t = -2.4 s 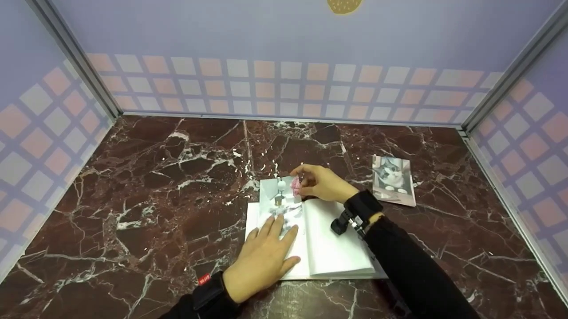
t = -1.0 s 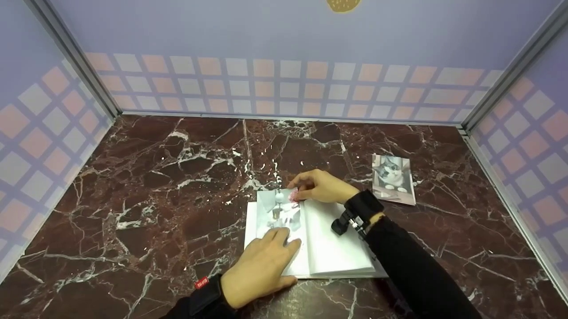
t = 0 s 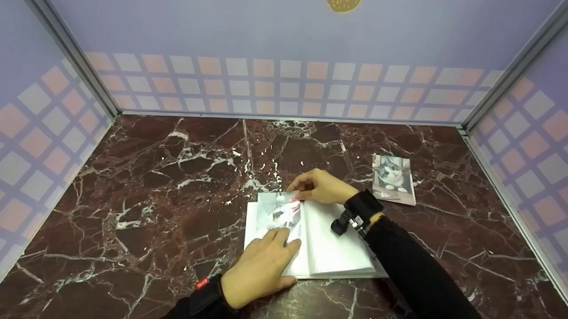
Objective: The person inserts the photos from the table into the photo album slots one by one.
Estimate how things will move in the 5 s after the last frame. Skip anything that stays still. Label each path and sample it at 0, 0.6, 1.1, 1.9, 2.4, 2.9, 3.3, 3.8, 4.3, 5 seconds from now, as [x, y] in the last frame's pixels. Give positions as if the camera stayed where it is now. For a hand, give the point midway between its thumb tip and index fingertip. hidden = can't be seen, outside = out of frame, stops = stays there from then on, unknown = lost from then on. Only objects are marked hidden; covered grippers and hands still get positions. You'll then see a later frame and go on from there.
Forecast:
pale gray photo with pink detail: [280, 222] [279, 227] [278, 228] [278, 233] [278, 235] [278, 234] [278, 235] [278, 239] [279, 239] [272, 238]
right hand: [288, 192] [289, 195] [289, 196] [288, 200] [288, 200] [286, 199] [285, 200] [284, 203] [288, 200] [326, 178]

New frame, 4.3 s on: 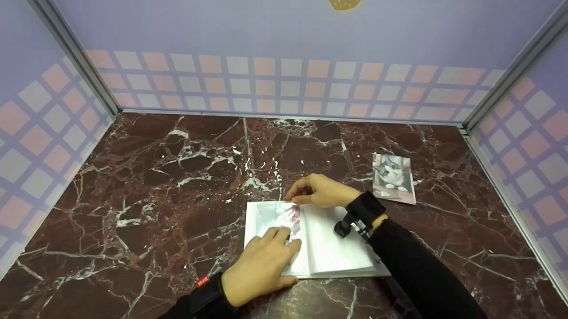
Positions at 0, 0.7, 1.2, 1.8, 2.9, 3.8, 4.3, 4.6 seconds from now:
left hand: [294, 261] [288, 263] [278, 263] [311, 239] [324, 243] unknown
right hand: [288, 198] [326, 177] [366, 167] [394, 171] [399, 175] [405, 177] [408, 176] [412, 173]

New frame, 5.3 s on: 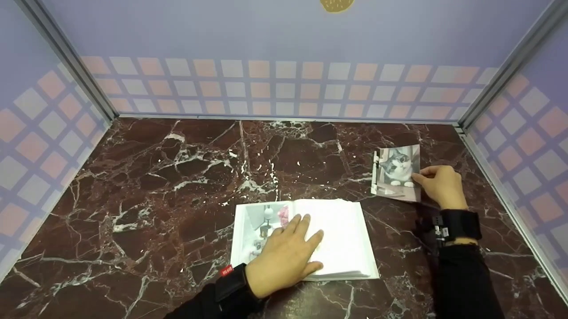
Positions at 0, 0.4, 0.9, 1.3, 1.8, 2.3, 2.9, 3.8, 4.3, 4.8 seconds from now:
gray and white cat photo: [399, 169] [401, 165] [390, 151] [365, 154] [335, 160] [331, 160] [327, 162] [325, 173] stops
right hand: [412, 171] [413, 164] [402, 158] [376, 161] [345, 173] [335, 175] [330, 177] [334, 184] [338, 185] [339, 183]

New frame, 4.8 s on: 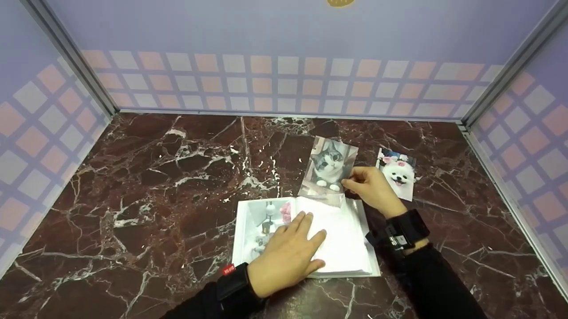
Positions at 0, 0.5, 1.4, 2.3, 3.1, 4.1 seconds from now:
gray and white cat photo: [328, 171] [331, 170] [330, 174] [325, 185] [326, 191] [325, 201]

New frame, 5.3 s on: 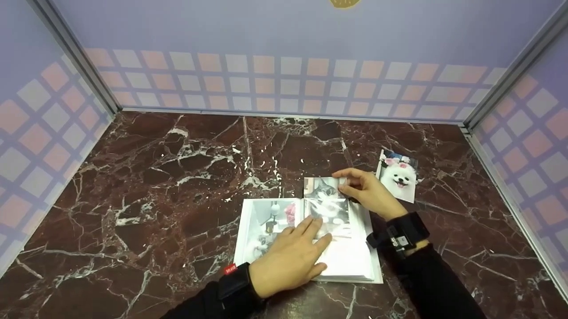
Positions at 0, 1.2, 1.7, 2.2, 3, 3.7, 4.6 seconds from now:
gray and white cat photo: [327, 207] [328, 215] [328, 219] [328, 224] [327, 233] stops
right hand: [332, 179] [328, 185] [325, 187] [325, 192] stops

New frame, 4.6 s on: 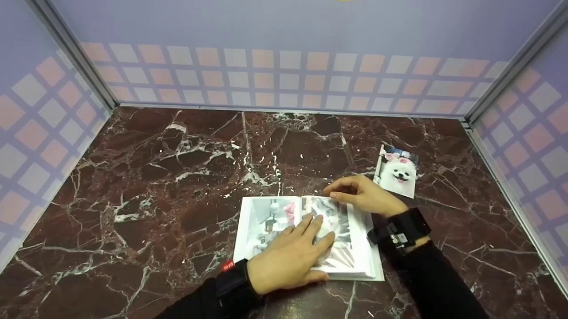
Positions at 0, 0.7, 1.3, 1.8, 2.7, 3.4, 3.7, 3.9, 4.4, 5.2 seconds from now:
white photo album: [307, 237] [308, 237] [307, 238] [306, 237] [308, 236] [307, 238] [307, 238] [310, 237] [319, 234] [324, 234]
gray and white cat photo: [327, 230] [327, 230] [326, 227] [322, 216] hidden hidden hidden hidden hidden hidden
white puppy photo: [399, 172] [398, 171] [398, 171] [397, 171] [395, 174] [396, 175] [394, 175] [393, 174] [394, 171] [399, 148]
left hand: [329, 251] [329, 247] [331, 250] [319, 234] [247, 249] [266, 247] [304, 256] [307, 256] [317, 254] [317, 244]
right hand: [325, 191] [381, 167] [393, 173] [393, 173] [391, 174] [394, 170] [396, 169] [398, 168] [403, 169] [410, 154]

